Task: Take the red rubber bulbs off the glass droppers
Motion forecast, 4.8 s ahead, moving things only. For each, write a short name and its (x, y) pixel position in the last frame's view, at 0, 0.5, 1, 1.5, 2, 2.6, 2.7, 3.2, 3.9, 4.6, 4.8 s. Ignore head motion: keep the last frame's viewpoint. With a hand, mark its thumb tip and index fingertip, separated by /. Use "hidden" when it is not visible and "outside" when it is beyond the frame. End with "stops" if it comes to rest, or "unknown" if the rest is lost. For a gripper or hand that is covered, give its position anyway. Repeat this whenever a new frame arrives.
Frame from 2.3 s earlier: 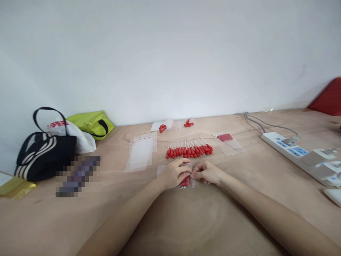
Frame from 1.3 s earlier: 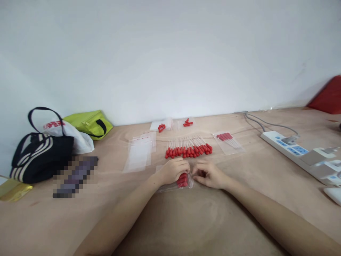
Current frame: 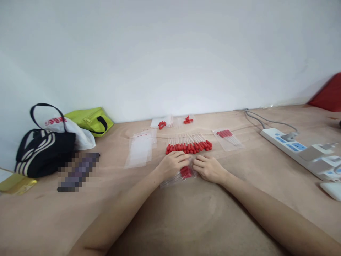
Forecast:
clear zip bag: (178, 175) (182, 168) (181, 168) (181, 168) (180, 169) stops
bunch of red-bulb glass droppers: (184, 174) (187, 172) (186, 172) (185, 171) (186, 171) (188, 170) (188, 170) (191, 170) (214, 148) (167, 148) (159, 146)
left hand: (187, 167)/(188, 168) (183, 177)/(187, 163) (182, 177)/(186, 162) (182, 178)/(186, 163) (182, 177)/(185, 163) (182, 177)/(184, 161) (182, 177)/(184, 161) (182, 177)/(184, 162) (181, 177)/(183, 163) (171, 147)/(171, 150) (164, 146)/(162, 146)
right hand: (193, 169)/(194, 171) (200, 165)/(194, 166) (193, 170)/(192, 166) (191, 172)/(191, 169) (192, 174)/(191, 171) (191, 172)/(186, 170) (191, 171)/(187, 169) (193, 174)/(190, 170) (219, 145)/(217, 144) (191, 166)/(184, 158) (194, 161)/(189, 160)

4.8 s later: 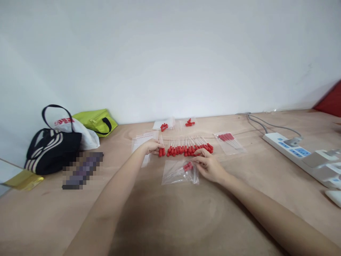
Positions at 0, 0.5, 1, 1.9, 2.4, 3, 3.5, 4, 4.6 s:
clear zip bag: (180, 173) (180, 173) (182, 171) (186, 172) (186, 173) (187, 173) (181, 176) (140, 154) (135, 158)
clear zip bag: (230, 144) (230, 144) (230, 144) (230, 144) (230, 144) (230, 144) (230, 144) (229, 143) (228, 128)
bunch of red-bulb glass droppers: (183, 169) (183, 169) (184, 169) (201, 166) (199, 140) (200, 147) (200, 146) (200, 146) hidden
bunch of red-bulb glass droppers: (225, 140) (225, 140) (225, 140) (225, 140) (225, 140) (225, 140) (225, 140) (224, 140) (222, 127)
bunch of red-bulb glass droppers: (231, 139) (231, 139) (231, 139) (231, 139) (231, 139) (231, 139) (231, 139) (230, 139) (229, 119)
left hand: (166, 147)/(164, 148) (168, 147)/(163, 145) (181, 177)/(185, 170) (181, 179)/(187, 170) (184, 188)/(191, 178) (181, 167)/(178, 162) (173, 167)/(170, 169) (132, 158)/(127, 153) (165, 162)/(164, 155)
right hand: (196, 164)/(190, 162) (196, 164)/(194, 165) (193, 169)/(194, 171) (208, 168)/(205, 165) (203, 143)/(200, 139) (196, 153)/(200, 157) (198, 165)/(203, 166) (230, 146)/(239, 142) (234, 131)/(235, 131)

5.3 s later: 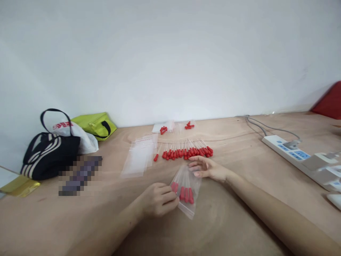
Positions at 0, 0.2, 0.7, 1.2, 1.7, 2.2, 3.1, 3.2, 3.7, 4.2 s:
clear zip bag: (185, 189) (177, 188) (177, 177) (175, 177) (175, 177) (173, 176) (173, 177) (173, 177) (182, 177) (180, 176)
bunch of red-bulb glass droppers: (188, 191) (183, 193) (186, 175) (185, 176) (185, 176) hidden hidden hidden (184, 174) (184, 175)
bunch of red-bulb glass droppers: (177, 186) hidden hidden hidden hidden hidden hidden hidden (185, 185) (183, 180)
left hand: (178, 201)/(177, 205) (183, 207)/(179, 213) (187, 183)/(185, 194) (194, 187)/(190, 190) (193, 183)/(189, 185) (190, 179)/(190, 181) (186, 175)/(191, 179) (185, 175)/(190, 179) (181, 182)/(182, 176) (176, 183)/(178, 177)
right hand: (195, 177)/(191, 161) (191, 174)/(189, 166) (193, 183)/(196, 186) (190, 182)/(193, 186) (193, 182)/(192, 183) (190, 177)/(192, 180) (188, 171)/(188, 181) (188, 173)/(189, 181) (198, 172)/(201, 175) (192, 176)/(188, 169)

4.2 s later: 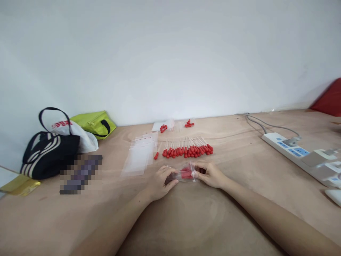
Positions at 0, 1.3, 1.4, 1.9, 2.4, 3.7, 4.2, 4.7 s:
bunch of red-bulb glass droppers: (184, 173) (193, 172) (194, 173) (216, 146) (176, 168) (160, 151) stops
bunch of red-bulb glass droppers: (183, 177) (184, 172) (184, 172) (184, 170) hidden (184, 171) (190, 173) (201, 169)
left hand: (177, 180)/(178, 175) (174, 178)/(178, 174) (175, 178)/(177, 174) (176, 175)/(178, 173) (178, 159)/(177, 161) (180, 181)/(182, 167) (181, 183)/(182, 165) (184, 188)/(186, 171)
right hand: (192, 174)/(188, 167) (193, 178)/(188, 171) (192, 178)/(187, 173) (216, 146)/(214, 144) (193, 180)/(183, 175) (191, 173)/(189, 168) (193, 180)/(192, 174) (204, 173)/(203, 167)

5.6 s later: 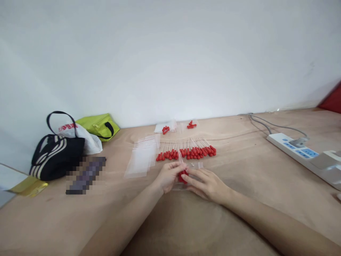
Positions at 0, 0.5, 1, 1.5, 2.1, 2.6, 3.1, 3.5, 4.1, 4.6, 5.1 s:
clear zip bag: (185, 177) (185, 177) (185, 177) (185, 177) (159, 167) (136, 162) stops
bunch of red-bulb glass droppers: (182, 170) (162, 152) (159, 154) hidden hidden (158, 155) stops
red rubber bulb: hidden hidden hidden hidden hidden hidden hidden (178, 155) (179, 169) (181, 172) (175, 168)
left hand: (186, 162)/(185, 165) (168, 148)/(166, 148) (162, 148)/(160, 149) (168, 159)/(170, 160) (151, 159)/(150, 163) (151, 164)/(148, 159) (177, 186)/(180, 175) (184, 155)/(183, 152) (176, 173)/(177, 170) (185, 174)/(187, 174) (175, 168)/(178, 170)
right hand: (192, 187)/(184, 179) (195, 182)/(191, 178) (195, 184)/(190, 181) (197, 183)/(195, 181) (197, 181)/(192, 171) (197, 182)/(193, 176) (196, 185)/(189, 175) (196, 185)/(189, 175) (194, 174)/(190, 164) (191, 174)/(188, 172) (199, 169)/(195, 167)

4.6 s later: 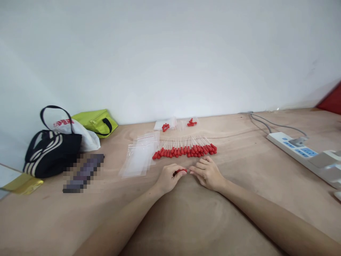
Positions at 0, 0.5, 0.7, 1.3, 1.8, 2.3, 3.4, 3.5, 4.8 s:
red rubber bulb: (182, 171) (175, 167) (172, 163) (171, 166) (174, 164) stops
clear glass dropper tube: (192, 171) (196, 164) (195, 161) (191, 168) (196, 172) stops
red rubber bulb: hidden hidden hidden hidden hidden (183, 153) (185, 167) (184, 168) (170, 161)
clear glass dropper tube: hidden hidden hidden hidden hidden hidden (196, 169) (196, 170) (201, 162)
left hand: (185, 172)/(187, 172) (175, 166)/(178, 168) (170, 165)/(174, 160) (174, 167)/(174, 167) (175, 165)/(174, 162) (188, 153)/(186, 150) (182, 169)/(184, 165) (185, 172)/(186, 165) (172, 162)/(170, 161)
right hand: (191, 172)/(188, 170) (199, 167)/(195, 165) (203, 167)/(195, 160) (193, 172)/(190, 171) (191, 180)/(189, 165) (204, 160)/(202, 159) (196, 172)/(193, 167) (195, 172)/(193, 169) (207, 167)/(203, 165)

